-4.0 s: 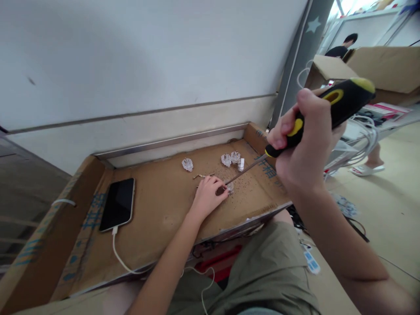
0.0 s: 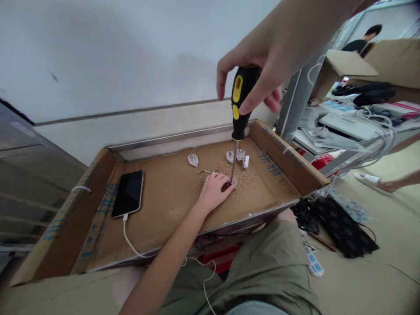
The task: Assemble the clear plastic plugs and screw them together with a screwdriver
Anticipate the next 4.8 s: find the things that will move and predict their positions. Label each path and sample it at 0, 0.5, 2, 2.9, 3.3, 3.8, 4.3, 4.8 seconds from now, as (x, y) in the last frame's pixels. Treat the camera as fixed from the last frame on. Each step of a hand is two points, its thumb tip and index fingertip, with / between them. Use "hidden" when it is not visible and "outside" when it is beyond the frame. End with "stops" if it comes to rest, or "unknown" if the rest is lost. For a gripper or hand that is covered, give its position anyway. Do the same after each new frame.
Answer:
black and yellow screwdriver: (237, 140) (232, 136) (233, 141) (236, 136) (236, 141) (245, 144) (247, 141) (248, 138)
right hand: (237, 115)/(223, 98) (212, 106)/(218, 82) (229, 120)/(244, 90) (204, 72)/(227, 92) (209, 73)/(232, 92) (231, 76)/(246, 96) (237, 70)/(251, 93) (232, 70)/(250, 92)

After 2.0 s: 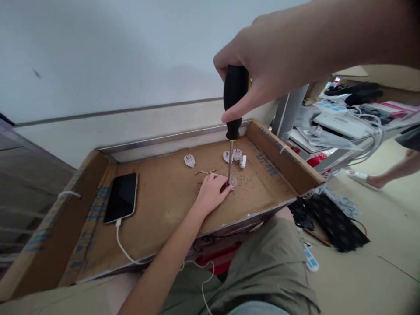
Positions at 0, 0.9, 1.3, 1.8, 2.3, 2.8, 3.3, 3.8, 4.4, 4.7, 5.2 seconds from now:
black and yellow screwdriver: (232, 140) (236, 135) (236, 140) (245, 143) (247, 140) (248, 137) (247, 139) (245, 145) (247, 140) (250, 137) (247, 134)
right hand: (228, 118)/(242, 87) (201, 64)/(226, 87) (206, 66)/(231, 88) (230, 70)/(246, 93) (237, 64)/(251, 89) (231, 63)/(250, 89) (229, 63)/(251, 90) (227, 78)/(245, 102) (234, 72)/(249, 95) (272, 24)/(254, 80) (239, 81)/(258, 74)

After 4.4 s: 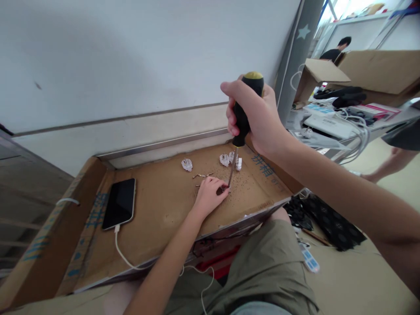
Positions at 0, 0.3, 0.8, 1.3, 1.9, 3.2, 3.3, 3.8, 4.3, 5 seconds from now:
right hand: (222, 90)/(237, 107) (249, 56)/(240, 95) (227, 96)/(245, 88) (238, 111)/(225, 94) (251, 118)/(238, 105) unknown

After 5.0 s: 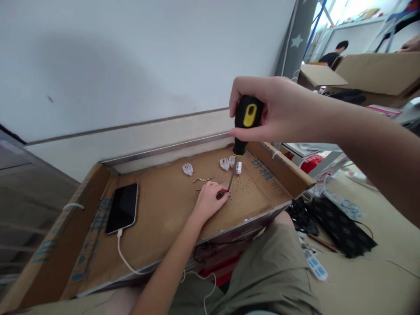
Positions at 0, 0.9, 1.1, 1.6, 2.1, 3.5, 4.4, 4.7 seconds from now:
black and yellow screwdriver: (238, 154) (237, 183) stops
clear plastic plug cover: (227, 190) (217, 168) (209, 163) (208, 171) (208, 174) (210, 169) (207, 173) (207, 173)
small brass plug pin: hidden hidden hidden hidden hidden (202, 180) (204, 171) (203, 171)
left hand: (227, 194)/(228, 194) (214, 177)/(217, 172) (196, 171)/(198, 162) (193, 181)/(194, 181) (202, 175)/(202, 173) (201, 183)/(200, 182) (201, 176)/(204, 174) (199, 175)/(203, 173)
right hand: (238, 134)/(240, 116) (219, 171)/(219, 166) (210, 162)/(209, 162) (209, 169)/(209, 168) (208, 171)/(208, 170) (212, 166)/(212, 165) (208, 169)/(208, 168) (208, 169)/(208, 168)

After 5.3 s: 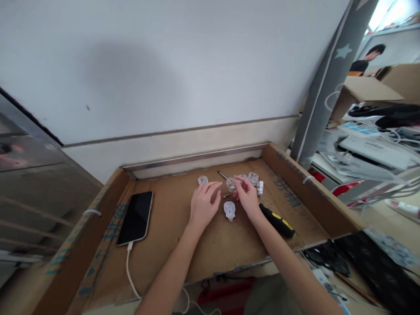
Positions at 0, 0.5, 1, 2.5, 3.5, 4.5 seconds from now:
clear plastic plug cover: (232, 185) (231, 192) (228, 189) (223, 190) stops
small brass plug pin: (226, 196) (226, 198) (224, 196) (220, 188) hidden hidden
left hand: (219, 193)/(223, 186) (224, 198)/(225, 197) (221, 200)/(222, 197) (217, 192)/(219, 191) (220, 192)/(222, 190) (219, 190)/(217, 184)
right hand: (234, 180)/(232, 179) (233, 183)/(230, 181) (231, 185)/(230, 181) (224, 190)/(222, 184) (224, 190)/(223, 184) (224, 188)/(221, 180)

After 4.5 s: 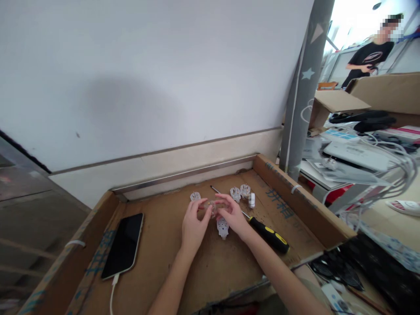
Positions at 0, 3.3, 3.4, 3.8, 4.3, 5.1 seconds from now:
clear plastic plug cover: (213, 208) (226, 198) (225, 198) (225, 199) (224, 199) (228, 196)
white plastic plug base: (222, 227) (222, 227) (222, 227) (222, 227) (222, 227) (222, 218)
right hand: (215, 204)/(213, 196) (231, 192)/(223, 192) (230, 192)/(222, 192) (230, 192)/(222, 192) (229, 193)/(222, 193) (231, 192)/(226, 189)

